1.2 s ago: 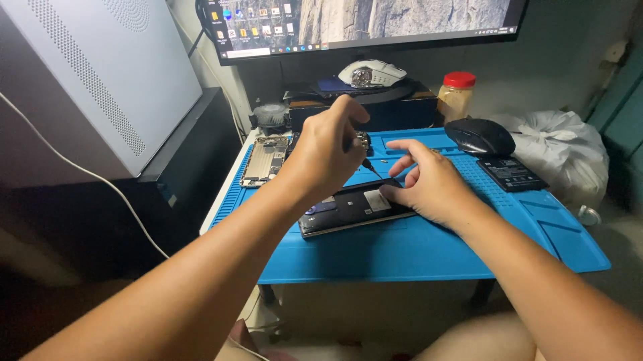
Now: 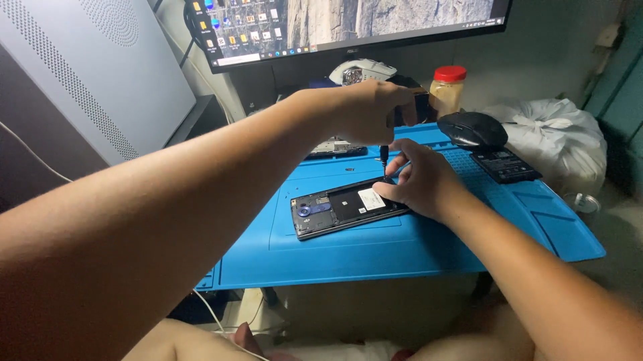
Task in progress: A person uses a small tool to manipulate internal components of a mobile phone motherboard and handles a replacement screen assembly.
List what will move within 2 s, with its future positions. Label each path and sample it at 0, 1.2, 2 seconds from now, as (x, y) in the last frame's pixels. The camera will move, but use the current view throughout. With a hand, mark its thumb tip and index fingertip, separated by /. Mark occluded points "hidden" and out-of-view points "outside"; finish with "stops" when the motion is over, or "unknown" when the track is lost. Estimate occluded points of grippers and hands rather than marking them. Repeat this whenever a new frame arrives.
left hand: (380, 129)/(403, 126) (375, 124)/(393, 125) (370, 114)/(380, 130)

